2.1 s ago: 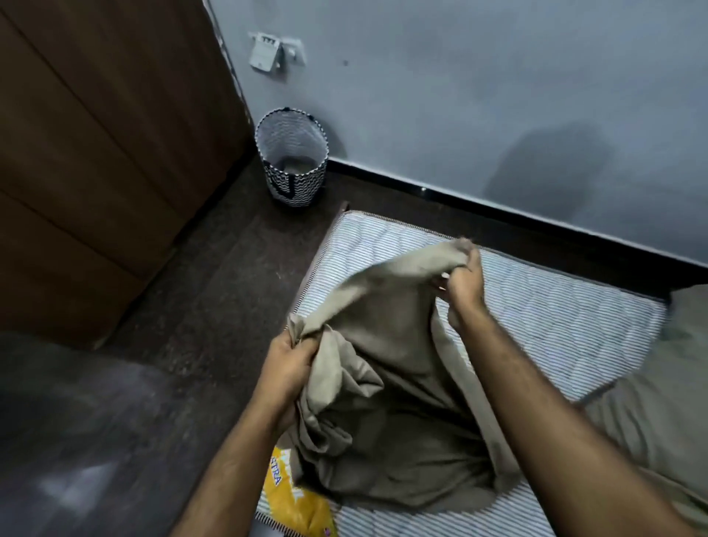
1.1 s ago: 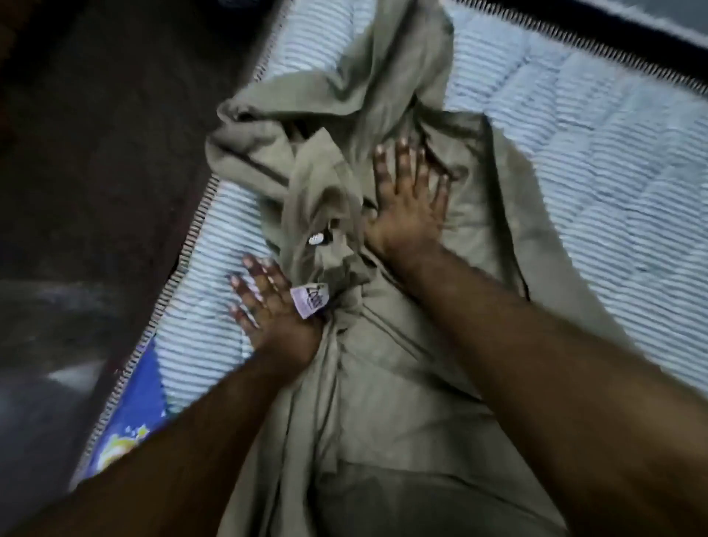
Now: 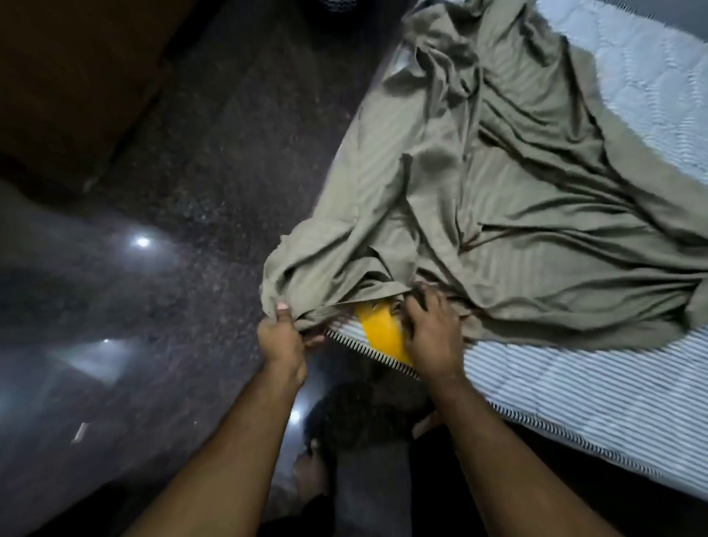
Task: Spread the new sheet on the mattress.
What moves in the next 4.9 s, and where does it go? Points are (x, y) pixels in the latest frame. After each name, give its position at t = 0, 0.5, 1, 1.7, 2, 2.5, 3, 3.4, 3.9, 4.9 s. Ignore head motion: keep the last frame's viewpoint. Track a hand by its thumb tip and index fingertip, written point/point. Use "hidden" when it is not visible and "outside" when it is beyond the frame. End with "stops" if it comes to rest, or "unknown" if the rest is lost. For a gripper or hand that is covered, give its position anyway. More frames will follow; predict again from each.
olive green striped bedsheet: (487, 199) (455, 244) (457, 254) (450, 314) (449, 323) (453, 339) (497, 283) (510, 254) (456, 247) (429, 331)
left hand: (282, 302)/(293, 306) (333, 345)/(325, 321) (380, 313)/(373, 278) (415, 344)/(413, 336) (473, 365)/(472, 366) (412, 295)/(404, 280) (380, 246)/(376, 235) (405, 193)/(395, 180) (414, 181)/(395, 161) (355, 355)/(353, 337)
right hand: (400, 324)/(405, 306) (414, 320)/(424, 307) (422, 317)/(439, 284) (419, 374)/(433, 349) (436, 399)/(458, 371) (449, 376)/(461, 358) (435, 269)/(451, 268) (487, 214)/(490, 201) (463, 191)/(498, 176) (383, 372)/(379, 367)

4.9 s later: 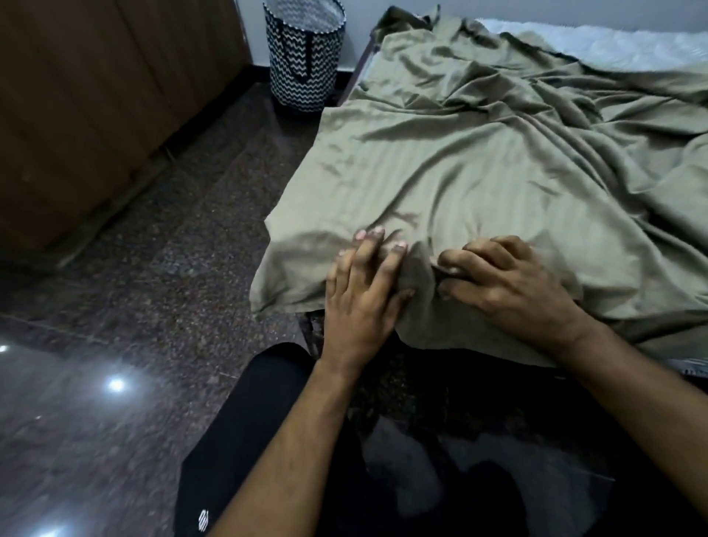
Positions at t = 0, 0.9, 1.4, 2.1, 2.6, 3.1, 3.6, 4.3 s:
olive green striped bedsheet: (498, 177) (520, 179) (510, 187) (520, 183) (494, 174) (506, 172) (504, 187) (502, 187)
left hand: (403, 285)/(396, 245) (405, 315)/(402, 305) (376, 265)/(355, 245) (291, 218)/(282, 219) (331, 190)/(318, 178) (325, 153)/(320, 155) (329, 128)/(321, 151) (366, 302)/(354, 300)
right hand: (451, 284)/(443, 282) (486, 328)/(481, 326) (450, 267)/(447, 233) (390, 218)/(391, 212) (395, 195)/(406, 166) (393, 169)/(395, 161) (382, 177)/(396, 161) (421, 355)/(411, 329)

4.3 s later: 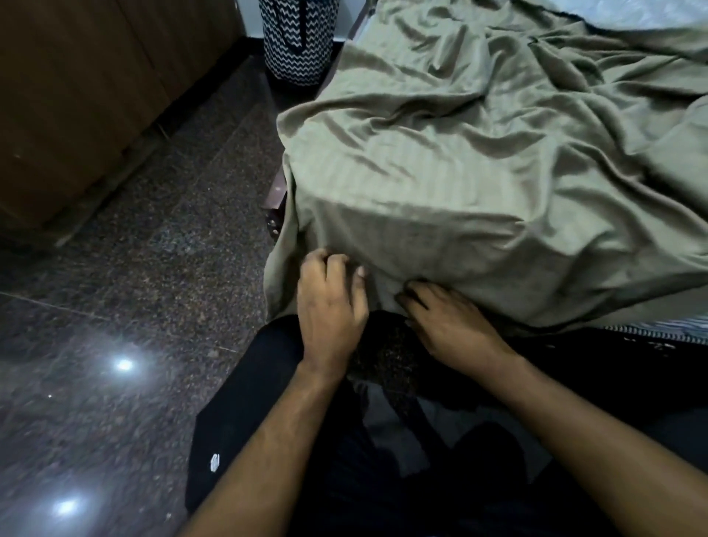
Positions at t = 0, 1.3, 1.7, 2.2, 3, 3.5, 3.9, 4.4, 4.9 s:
olive green striped bedsheet: (498, 150) (487, 166) (485, 184) (482, 200) (515, 195) (522, 209) (530, 204) (527, 203) (549, 188)
left hand: (358, 269)/(347, 268) (350, 284)/(340, 290) (378, 292)/(354, 299) (494, 337)/(492, 312) (488, 346)/(473, 331) (480, 303)/(468, 317) (490, 302)/(482, 300) (522, 334)/(518, 309) (547, 324)/(525, 321)
right hand: (414, 323)/(405, 298) (413, 317)/(408, 282) (446, 329)/(440, 305) (593, 329)/(583, 306) (504, 358)/(510, 336) (488, 353)/(512, 331) (516, 335)/(531, 321) (552, 312)/(542, 306) (604, 359)/(611, 353)

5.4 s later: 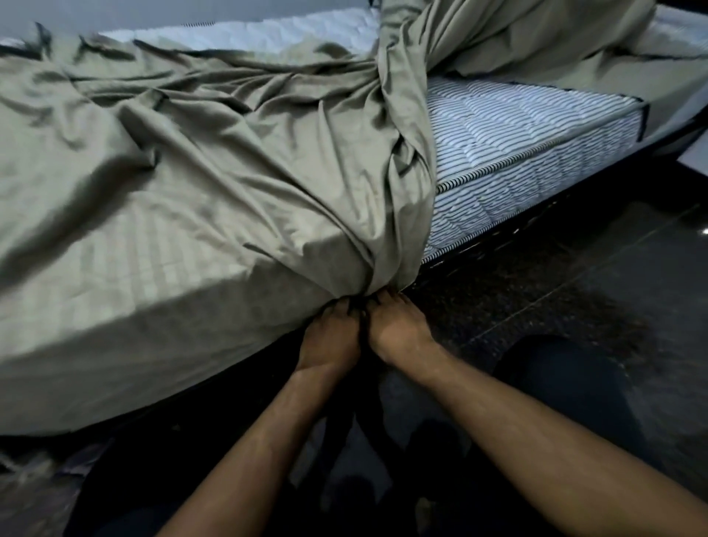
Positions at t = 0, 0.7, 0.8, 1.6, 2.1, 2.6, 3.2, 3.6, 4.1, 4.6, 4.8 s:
olive green striped bedsheet: (243, 188) (256, 199) (247, 198) (187, 233) (159, 257) (139, 234) (135, 207) (142, 207) (143, 189) (211, 172) (224, 175)
left hand: (357, 320)/(356, 305) (357, 311)/(357, 310) (354, 311)/(355, 316) (105, 432)/(108, 421) (91, 446)/(87, 448) outside outside outside outside outside outside
right hand: (373, 329)/(378, 330) (377, 289)/(380, 283) (378, 298)/(379, 291) (196, 420)/(141, 417) (159, 448)/(101, 431) (119, 441)/(92, 435) outside outside outside outside outside/(13, 260)

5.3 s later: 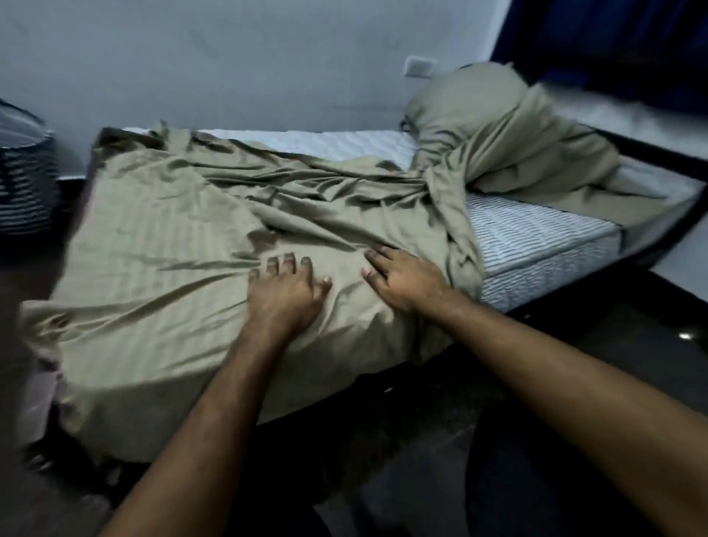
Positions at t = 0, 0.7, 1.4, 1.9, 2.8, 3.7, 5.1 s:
olive green striped bedsheet: (310, 244) (358, 242) (439, 259) (425, 252) (517, 239) (532, 223) (538, 233)
left hand: (326, 277)/(304, 260) (357, 242)/(333, 251) (512, 280)/(484, 243) (497, 280)/(479, 240) (521, 217)/(506, 213) (543, 204)/(524, 201) (568, 203)/(575, 207)
right hand: (364, 268)/(367, 251) (458, 231)/(463, 244) (639, 322)/(644, 322) (566, 275)/(567, 275) (617, 226)/(625, 218) (672, 201)/(668, 196) (604, 169)/(601, 163)

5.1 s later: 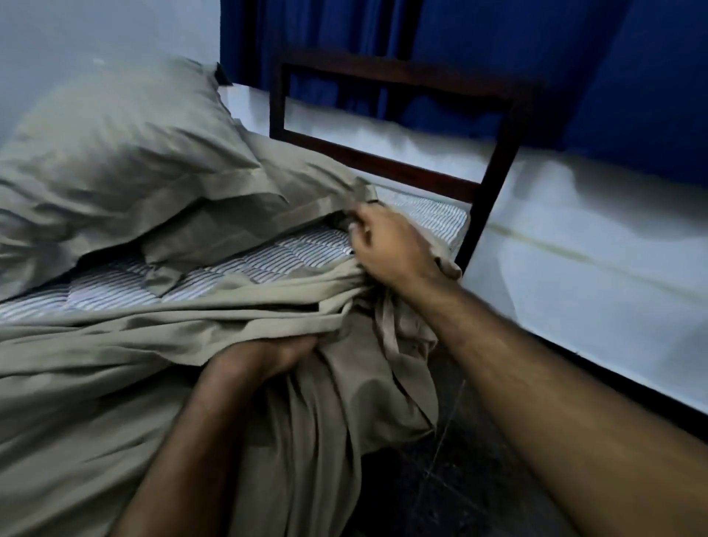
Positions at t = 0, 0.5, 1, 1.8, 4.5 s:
olive green striped bedsheet: (265, 387) (287, 380) (221, 395) (218, 365) (259, 328)
left hand: (301, 315)/(322, 311) (325, 297)/(306, 272) (341, 299)/(343, 300) (197, 310)/(173, 283) (189, 256)/(163, 219)
right hand: (353, 227)/(348, 215) (392, 159)/(381, 187) (419, 317)/(426, 306) (554, 28)/(537, 55) (555, 28)/(542, 19)

